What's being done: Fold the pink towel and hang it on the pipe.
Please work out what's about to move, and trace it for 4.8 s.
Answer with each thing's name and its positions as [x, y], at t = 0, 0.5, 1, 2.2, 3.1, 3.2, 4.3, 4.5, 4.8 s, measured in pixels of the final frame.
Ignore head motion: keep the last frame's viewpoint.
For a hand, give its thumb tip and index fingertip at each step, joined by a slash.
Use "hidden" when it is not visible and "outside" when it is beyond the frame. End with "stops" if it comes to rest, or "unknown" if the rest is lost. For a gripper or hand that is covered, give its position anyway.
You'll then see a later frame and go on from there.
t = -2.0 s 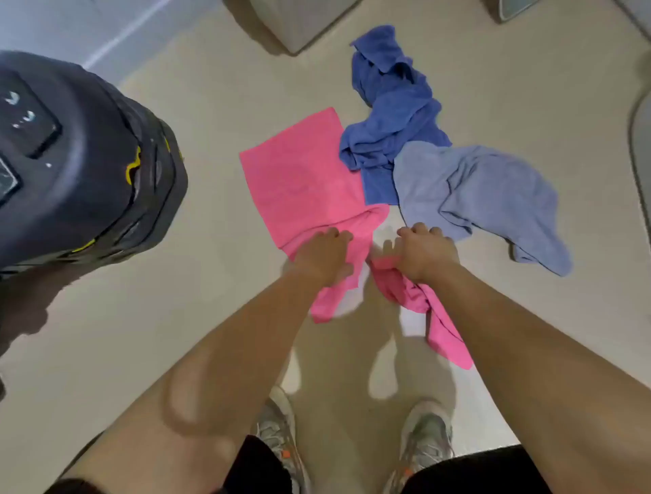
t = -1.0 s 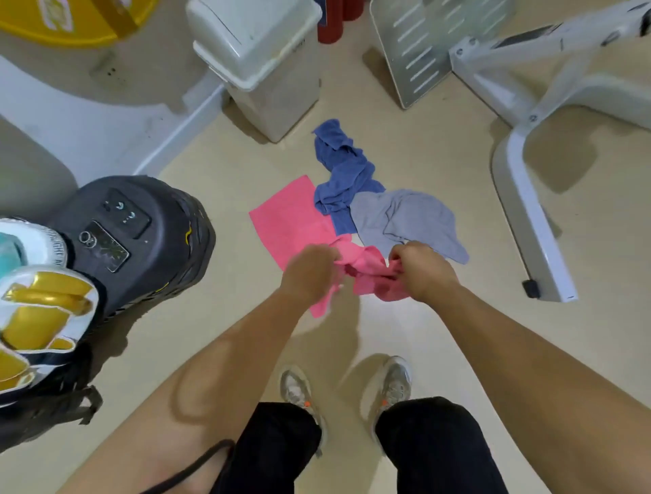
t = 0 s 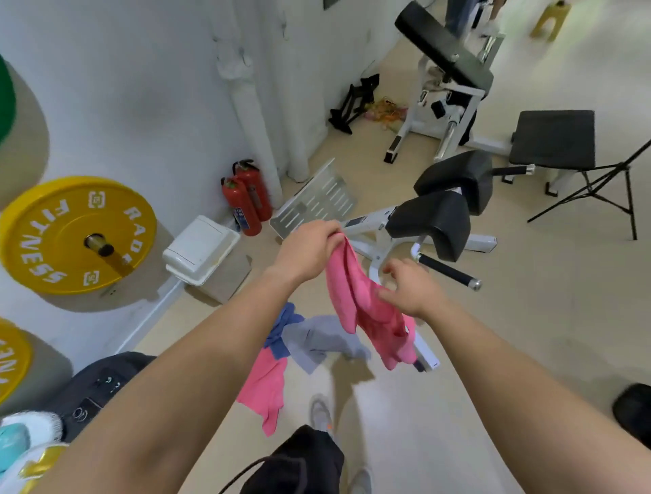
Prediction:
pink towel: [368, 304] [355, 187] [372, 158] [341, 176] [348, 195] [347, 194] [328, 177] [308, 175] [299, 184]
left hand: [340, 233]/[339, 242] [355, 155]/[356, 165] [301, 122]/[299, 133] [275, 170]/[278, 174] [319, 197]/[316, 192] [322, 194]/[321, 192] [300, 172]/[307, 165] [266, 174]/[273, 166] [239, 176]/[246, 171]
right hand: [378, 292]/[384, 276] [374, 196]/[381, 198] [392, 175]/[401, 178] [361, 181]/[372, 182] [339, 190]/[327, 192] [335, 191]/[329, 192] [327, 188]/[326, 187] [339, 198]/[338, 199] [348, 204]/[343, 209]

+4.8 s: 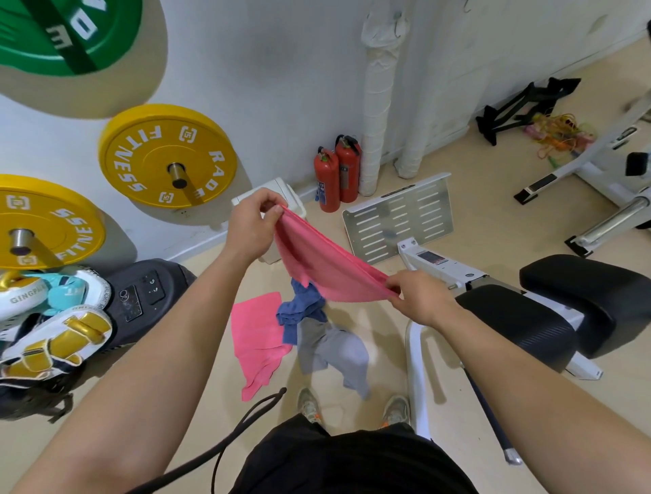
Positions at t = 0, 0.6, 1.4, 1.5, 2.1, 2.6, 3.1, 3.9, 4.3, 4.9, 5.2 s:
pink towel: [328, 265] [341, 259] [343, 234] [343, 233] [324, 247] [339, 228] [342, 214] [321, 261] [311, 251] [318, 270] [318, 253]
left hand: [277, 208]/[286, 207] [265, 217]/[272, 215] [260, 193]/[265, 192] [263, 192]/[268, 190] [326, 199]/[332, 192] [313, 221]/[310, 222] [290, 230]/[292, 231] [299, 225]/[305, 223] [281, 220]/[280, 216] [297, 226]/[295, 218] [299, 226]/[287, 214]
right hand: [393, 295]/[385, 294] [409, 249]/[412, 251] [413, 190]/[415, 189] [414, 190]/[415, 189] [329, 209]/[327, 202] [324, 168]/[323, 170] [373, 138]/[374, 141] [315, 235]/[307, 217] [301, 221]/[300, 219] [303, 214]/[299, 214] [301, 221]/[302, 221]

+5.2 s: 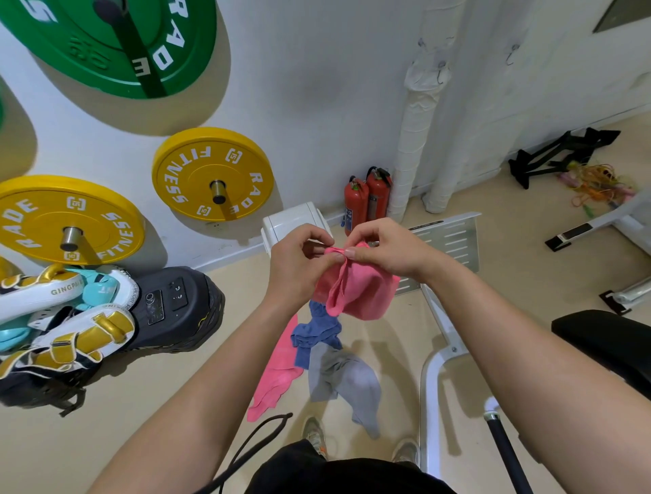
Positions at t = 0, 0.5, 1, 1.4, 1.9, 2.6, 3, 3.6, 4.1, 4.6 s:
pink towel: [357, 286] [357, 289] [358, 281] [361, 291] [364, 288] [359, 288] [359, 247] [360, 294] [354, 284] [344, 282]
left hand: [341, 258]/[332, 246] [343, 256]/[336, 248] [345, 253]/[345, 246] [348, 257]/[343, 250] [348, 253]/[354, 245] [339, 247]/[341, 238] [279, 225]/[279, 224] [357, 239]/[354, 242] [365, 255]/[366, 242] [337, 254]/[341, 250]
right hand: [343, 253]/[345, 254] [351, 241]/[351, 243] [351, 249]/[347, 242] [352, 240]/[349, 242] [353, 240]/[350, 243] [370, 242]/[358, 237] [438, 221]/[435, 218] [371, 244]/[375, 252] [368, 267]/[351, 249] [375, 276]/[373, 257]

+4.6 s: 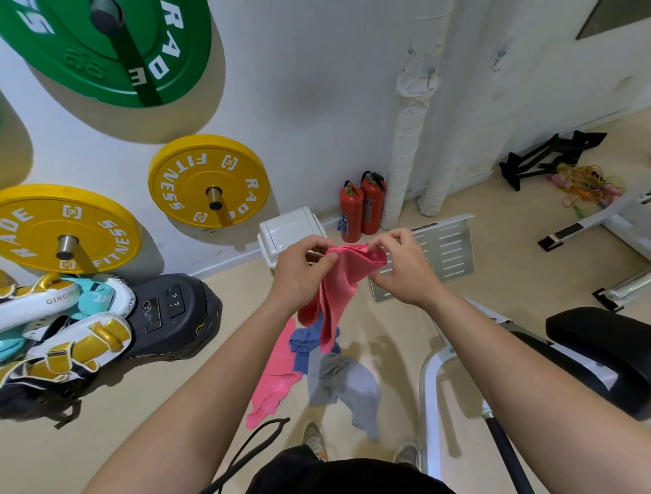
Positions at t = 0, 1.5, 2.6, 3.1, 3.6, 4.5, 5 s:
pink towel: [341, 282] [371, 244] [345, 299] [351, 291] [341, 280] [344, 284] [338, 292]
left hand: [333, 255]/[337, 251] [349, 262]/[331, 227] [342, 288]/[342, 279] [307, 296]/[301, 299] [286, 263]/[274, 271] [349, 283]/[345, 268] [325, 277]/[331, 267]
right hand: [371, 276]/[369, 258] [387, 184]/[395, 180] [370, 284]/[367, 267] [385, 264]/[384, 254] [399, 243]/[395, 241] [362, 292]/[339, 266] [363, 293]/[356, 270]

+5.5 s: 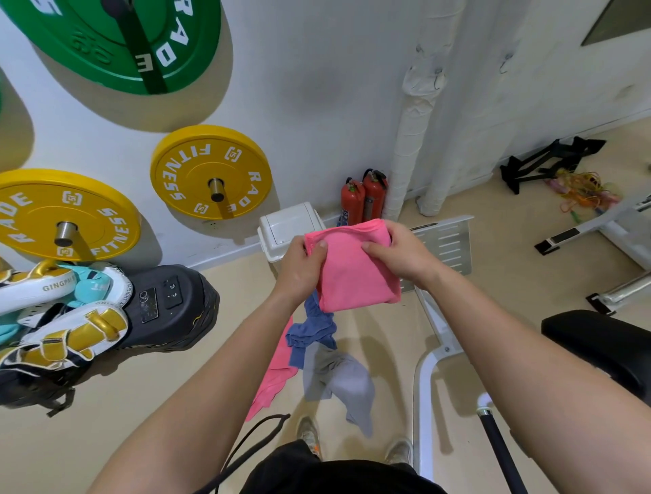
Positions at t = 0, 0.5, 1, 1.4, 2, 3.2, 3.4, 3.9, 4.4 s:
pink towel: [353, 266] [367, 247] [349, 235] [342, 222] [367, 122] [450, 82] [443, 79] [436, 97] [441, 88]
left hand: [323, 239]/[321, 247] [350, 247]/[340, 244] [326, 239]/[314, 234] [329, 232]/[313, 211] [342, 109]/[339, 108] [439, 74]/[432, 80] [432, 68]/[426, 82] [420, 87]/[418, 99] [439, 88]/[437, 82]
right hand: [363, 244]/[360, 234] [382, 231]/[390, 225] [376, 264]/[382, 219] [351, 239]/[361, 215] [394, 123]/[398, 122] [463, 72]/[464, 75] [457, 70]/[456, 73] [445, 83]/[446, 86] [446, 77]/[445, 74]

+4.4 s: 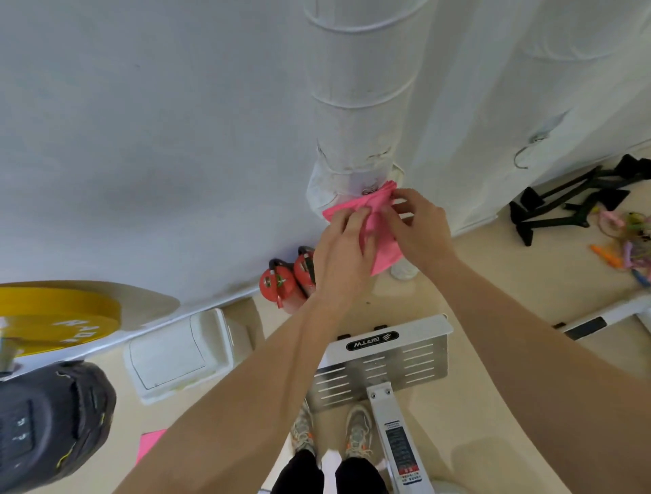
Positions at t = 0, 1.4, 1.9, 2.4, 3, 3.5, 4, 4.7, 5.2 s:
pink towel: [374, 228] [371, 241] [370, 239] [370, 235] [371, 237] [371, 238] [372, 237] [369, 246] [352, 249]
left hand: [368, 233]/[367, 211] [366, 245]/[361, 214] [362, 248]/[359, 219] [369, 251]/[361, 220] [358, 234]/[356, 219] [357, 236]/[353, 222] [354, 240]/[348, 225] [340, 288]/[312, 241] [298, 297]/[283, 248]
right hand: [386, 205]/[385, 192] [376, 246]/[377, 207] [372, 246]/[380, 214] [371, 247]/[379, 218] [385, 234]/[374, 208] [384, 239]/[384, 200] [391, 239]/[391, 195] [397, 283]/[399, 236] [364, 293]/[370, 252]

